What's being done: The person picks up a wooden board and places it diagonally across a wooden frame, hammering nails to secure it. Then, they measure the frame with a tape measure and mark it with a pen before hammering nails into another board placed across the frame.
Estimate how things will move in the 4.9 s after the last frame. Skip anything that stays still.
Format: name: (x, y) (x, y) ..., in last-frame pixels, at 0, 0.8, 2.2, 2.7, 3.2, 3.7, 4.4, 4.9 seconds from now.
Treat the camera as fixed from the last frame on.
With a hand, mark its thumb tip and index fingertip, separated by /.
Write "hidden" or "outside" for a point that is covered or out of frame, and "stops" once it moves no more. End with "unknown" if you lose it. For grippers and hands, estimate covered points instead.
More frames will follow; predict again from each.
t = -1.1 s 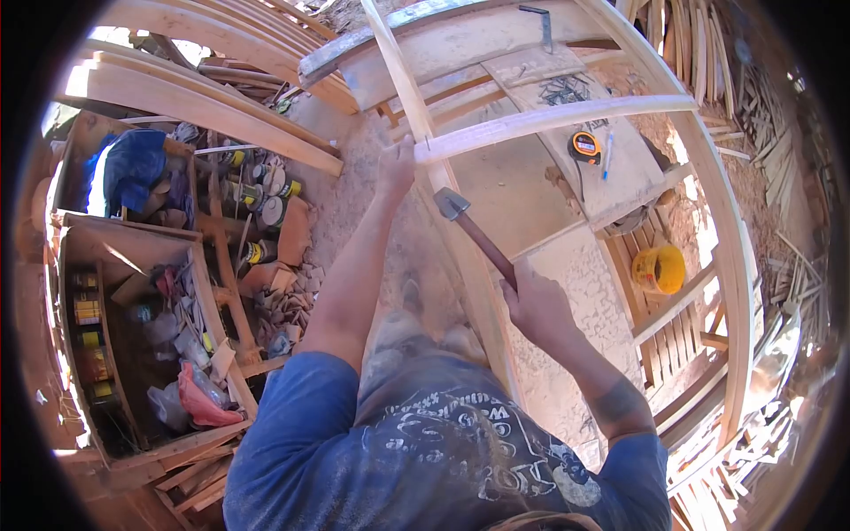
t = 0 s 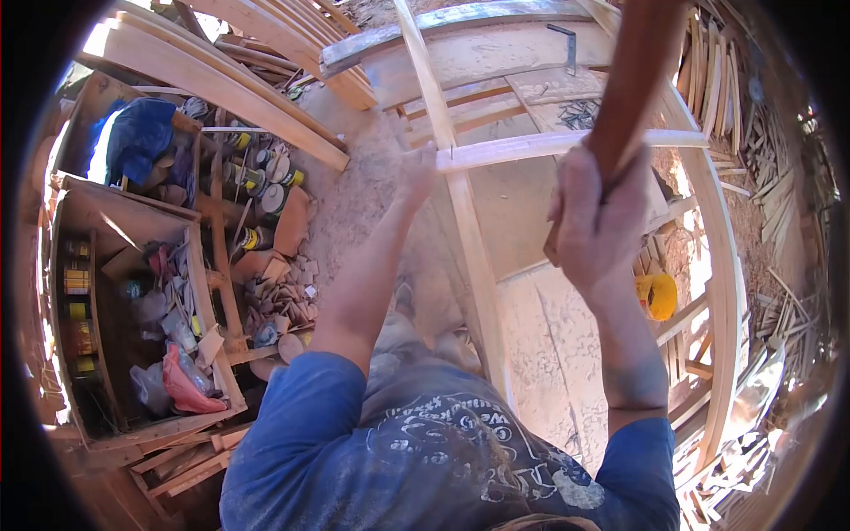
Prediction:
claw hammer with wooden handle: (630, 86) (571, 136) (492, 123) (497, 145) (494, 67) (513, 38) (529, 173) (506, 184)
left hand: (430, 144)/(436, 161) (430, 144)/(439, 164) (426, 156)/(436, 170) (486, 230)/(477, 218) (489, 231)/(475, 225) (485, 230)/(471, 222) (485, 233)/(472, 223) (492, 231)/(475, 217)
right hand: (557, 162)/(575, 168) (574, 178)/(583, 170) (509, 144)/(531, 141) (500, 141)/(514, 142) (507, 100)/(511, 80) (510, 80)/(520, 66) (530, 191)/(542, 189) (517, 209)/(531, 197)

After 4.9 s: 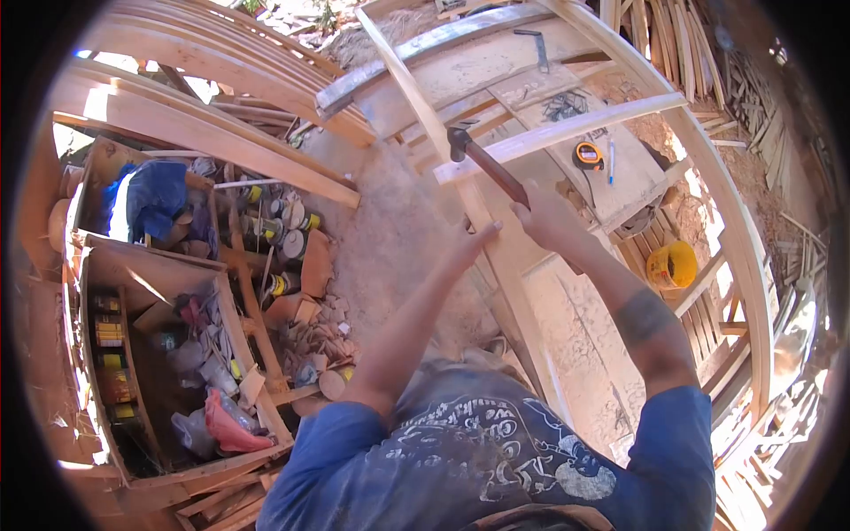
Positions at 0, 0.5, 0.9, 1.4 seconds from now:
claw hammer with wooden handle: (503, 179) (469, 233) (463, 452) outside
left hand: (501, 225)/(485, 218) (409, 321)/(416, 317) (353, 365)/(351, 364) (537, 527)/(535, 521)
right hand: (518, 199)/(529, 186) (475, 278)/(490, 272) (448, 478)/(455, 475) outside

